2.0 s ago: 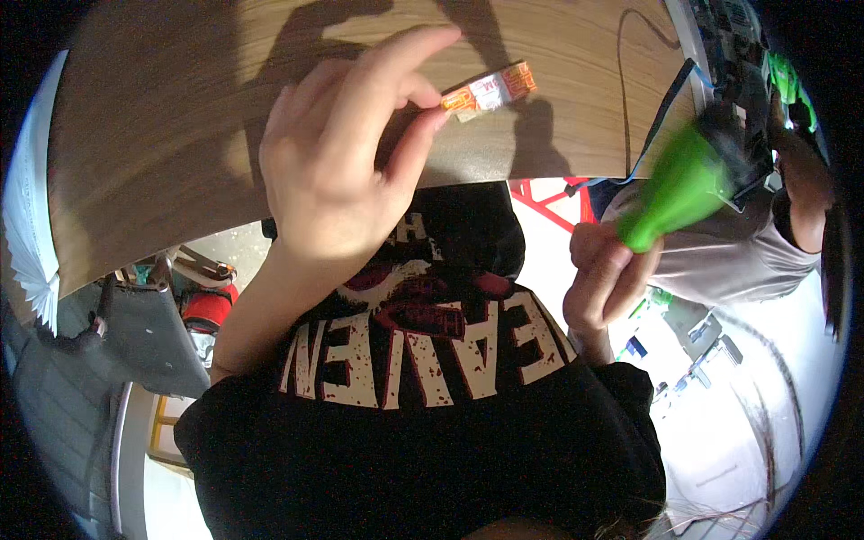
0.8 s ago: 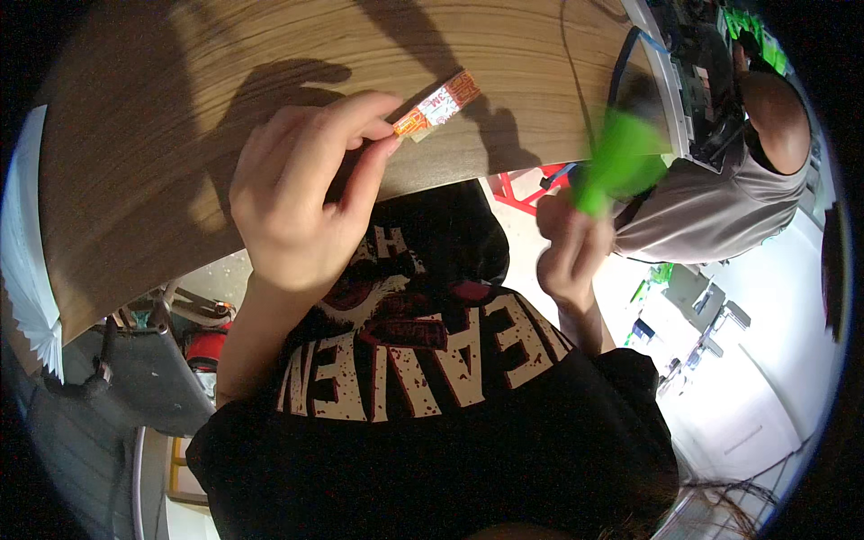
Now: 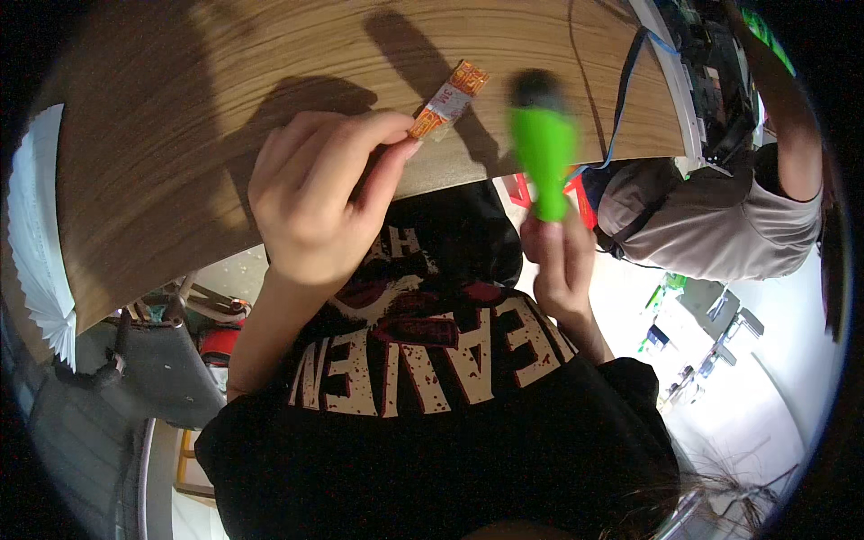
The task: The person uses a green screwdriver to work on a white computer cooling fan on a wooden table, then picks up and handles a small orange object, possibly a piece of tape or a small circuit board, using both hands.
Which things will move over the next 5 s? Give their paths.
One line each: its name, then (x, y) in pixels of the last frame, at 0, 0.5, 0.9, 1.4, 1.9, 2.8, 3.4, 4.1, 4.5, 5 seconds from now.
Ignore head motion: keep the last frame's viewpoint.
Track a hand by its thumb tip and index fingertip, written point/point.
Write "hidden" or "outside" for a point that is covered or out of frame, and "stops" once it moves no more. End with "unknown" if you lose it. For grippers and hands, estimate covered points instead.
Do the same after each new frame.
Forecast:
green-handled screwdriver: (545, 159) (609, 167) (537, 165) (588, 197) (534, 101) (508, 130) (585, 127) (707, 270) (673, 144) (669, 152)
small orange and white wrapper strip: (448, 101) (438, 95) (429, 86) (431, 82) (358, 123) (414, 109) (418, 111) (411, 115) (418, 117) (421, 110)
left hand: (403, 141)/(400, 122) (404, 144)/(392, 126) (373, 132)/(374, 106) (382, 137)/(377, 118) (383, 168)/(366, 135) (371, 142)/(371, 127) (385, 139)/(381, 125) (384, 143)/(382, 132) (393, 135)/(383, 127) (390, 139)/(374, 141)
right hand: (543, 216)/(526, 220) (544, 222)/(532, 211) (517, 216)/(501, 200) (543, 225)/(510, 226) (558, 204)/(530, 211) (532, 211)/(512, 208) (548, 208)/(535, 214) (612, 287)/(590, 287) (571, 224)/(553, 242) (620, 224)/(578, 209)

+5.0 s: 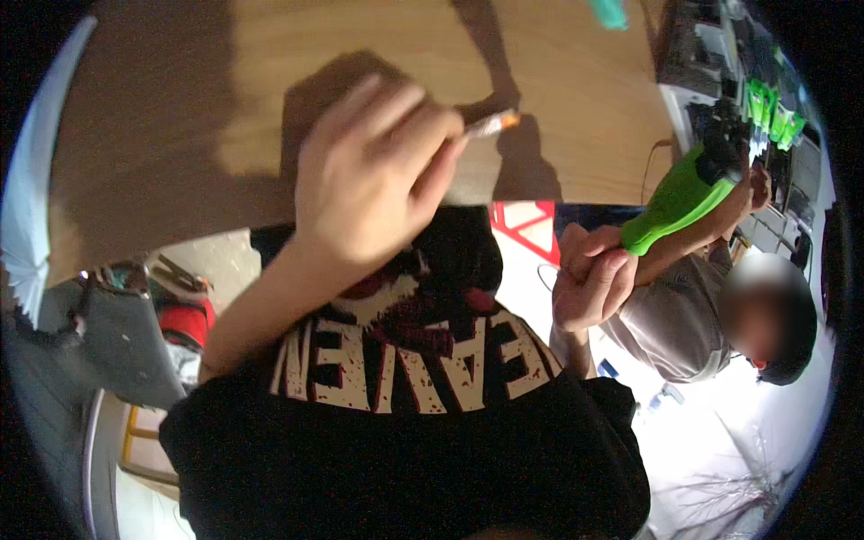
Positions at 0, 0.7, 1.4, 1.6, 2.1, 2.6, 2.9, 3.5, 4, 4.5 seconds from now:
green-handled screwdriver: (675, 205) outside outside outside outside (632, 52) (581, 134) (601, 155) (581, 134) (557, 131)
small orange and white wrapper strip: (489, 126) outside outside (548, 4) (568, 5) (554, 76) (552, 82) (561, 85) (559, 78) (558, 77)
left hand: (451, 143)/(439, 141) outside outside (534, 7)/outside (550, 24)/outside (528, 70)/(520, 61) (522, 83)/(521, 71) (527, 84)/(523, 76) (529, 87)/(519, 80) (535, 83)/(528, 74)
right hand: (626, 257)/(592, 240) outside outside outside outside (626, 133)/(646, 100) (581, 205)/(577, 192) (593, 211)/(579, 206) (589, 201)/(575, 196) (578, 203)/(579, 190)

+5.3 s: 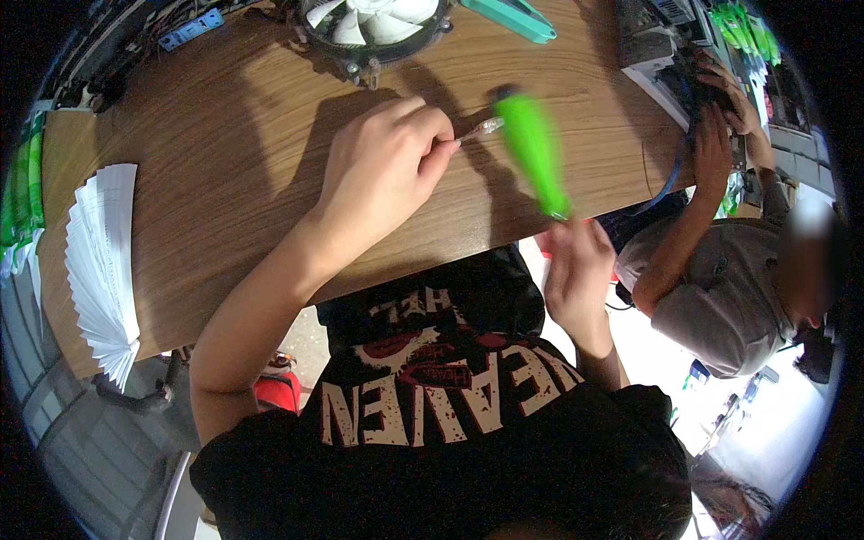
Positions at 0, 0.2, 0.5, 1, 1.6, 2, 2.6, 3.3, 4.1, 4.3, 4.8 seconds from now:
green-handled screwdriver: (537, 162) (628, 178) (643, 210) (618, 172) (614, 176) (520, 168) (541, 162) (513, 133) (518, 154) (617, 174) (551, 155)
small orange and white wrapper strip: (483, 128) (488, 125) (489, 126) (488, 122) (487, 119) (494, 102) (480, 103) (456, 124) (475, 121) (488, 116) (482, 119)
right hand: (557, 231)/(553, 230) (578, 238)/(564, 233) (576, 238)/(562, 237) (580, 240)/(567, 242) (579, 243)/(569, 237) (561, 231)/(553, 235) (566, 224)/(558, 232) (542, 192)/(544, 190) (556, 216)/(556, 215) (576, 229)/(569, 229) (583, 220)/(579, 224)

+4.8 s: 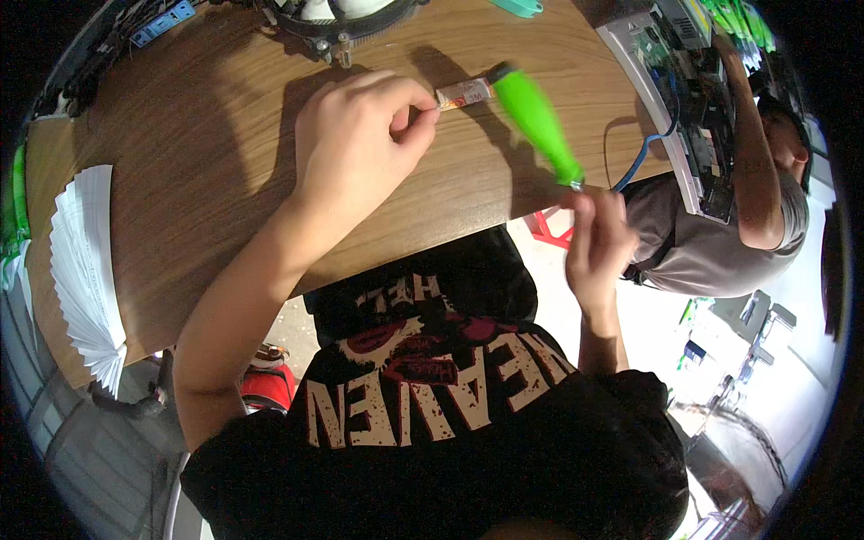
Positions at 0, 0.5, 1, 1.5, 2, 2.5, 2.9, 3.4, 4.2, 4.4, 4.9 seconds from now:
green-handled screwdriver: (543, 131) (545, 122) (567, 109) (544, 132) (582, 71) (643, 110) (654, 113) (564, 130) (581, 121) (654, 114) (745, 108)
small orange and white wrapper strip: (468, 93) (471, 90) (468, 88) (465, 91) (480, 88) (467, 94) (462, 96) (463, 101) (457, 101) (458, 102) (447, 114)
left hand: (429, 112)/(424, 105) (424, 115)/(420, 113) (422, 117)/(416, 113) (426, 117)/(421, 113) (433, 100)/(426, 103) (428, 107)/(417, 108) (428, 116)/(424, 102) (430, 116)/(426, 109) (412, 117)/(414, 106) stops
right hand: (577, 198)/(573, 203) (588, 185)/(582, 192) (586, 199)/(582, 191) (592, 199)/(584, 191) (595, 150)/(588, 148) (614, 174)/(604, 169) (634, 186)/(617, 182) (592, 199)/(582, 201) (589, 193)/(582, 192) (643, 183)/(637, 177) (735, 176)/(735, 160)

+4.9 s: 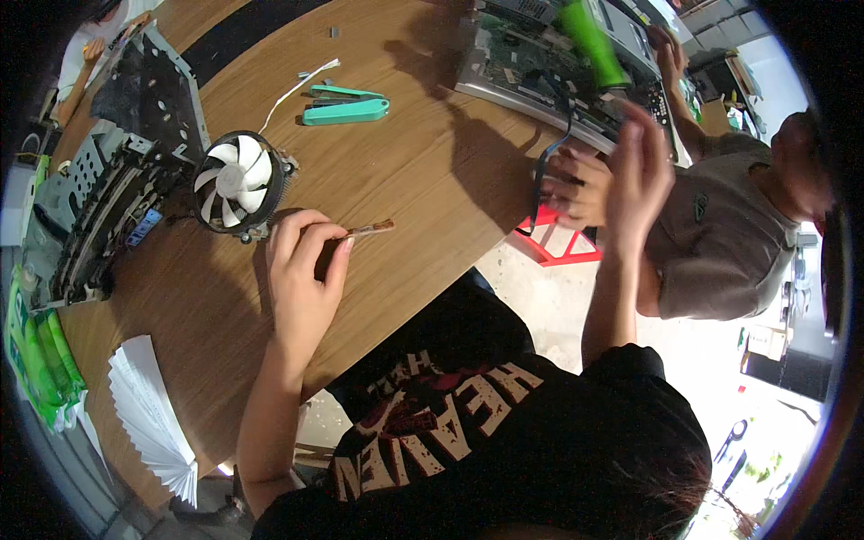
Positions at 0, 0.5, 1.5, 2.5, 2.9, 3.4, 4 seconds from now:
green-handled screwdriver: (598, 57) (576, 19) outside (528, 20) (516, 56) (530, 48) (530, 48)
small orange and white wrapper strip: (367, 229) (370, 232) (383, 240) (383, 233) (365, 216) (353, 232) (359, 254)
left hand: (346, 243)/(339, 232) (352, 245)/(344, 241) (361, 247)/(354, 244) (361, 248)/(361, 234) (354, 241)/(348, 226) (346, 245)/(340, 226) (372, 269)/(340, 212)

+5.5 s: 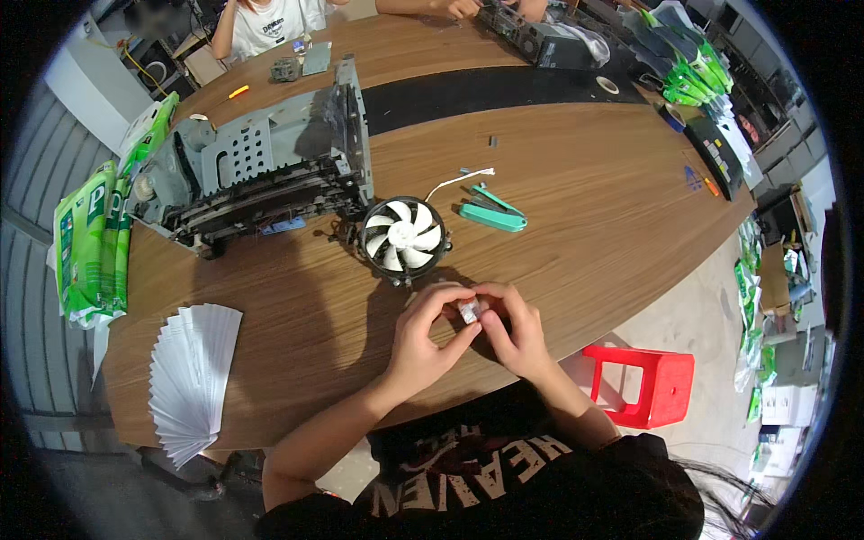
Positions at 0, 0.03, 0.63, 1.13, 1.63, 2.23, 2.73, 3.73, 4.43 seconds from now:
small orange and white wrapper strip: (468, 310) (470, 310) (473, 313) (472, 313) (463, 323) (472, 315) (479, 313) (486, 308) (499, 311)
left hand: (477, 323)/(469, 294) (477, 323)/(468, 293) (467, 321)/(465, 303) (465, 320)/(460, 314) (469, 328)/(460, 312) (467, 321)/(464, 311) (471, 321)/(470, 304) (481, 321)/(475, 301) (489, 326)/(484, 310)
right hand: (484, 311)/(477, 291) (482, 311)/(476, 290) (473, 322)/(477, 302) (471, 317)/(480, 308) (472, 324)/(477, 306) (485, 318)/(490, 311) (486, 325)/(492, 313) (500, 306)/(498, 294) (499, 313)/(506, 306)

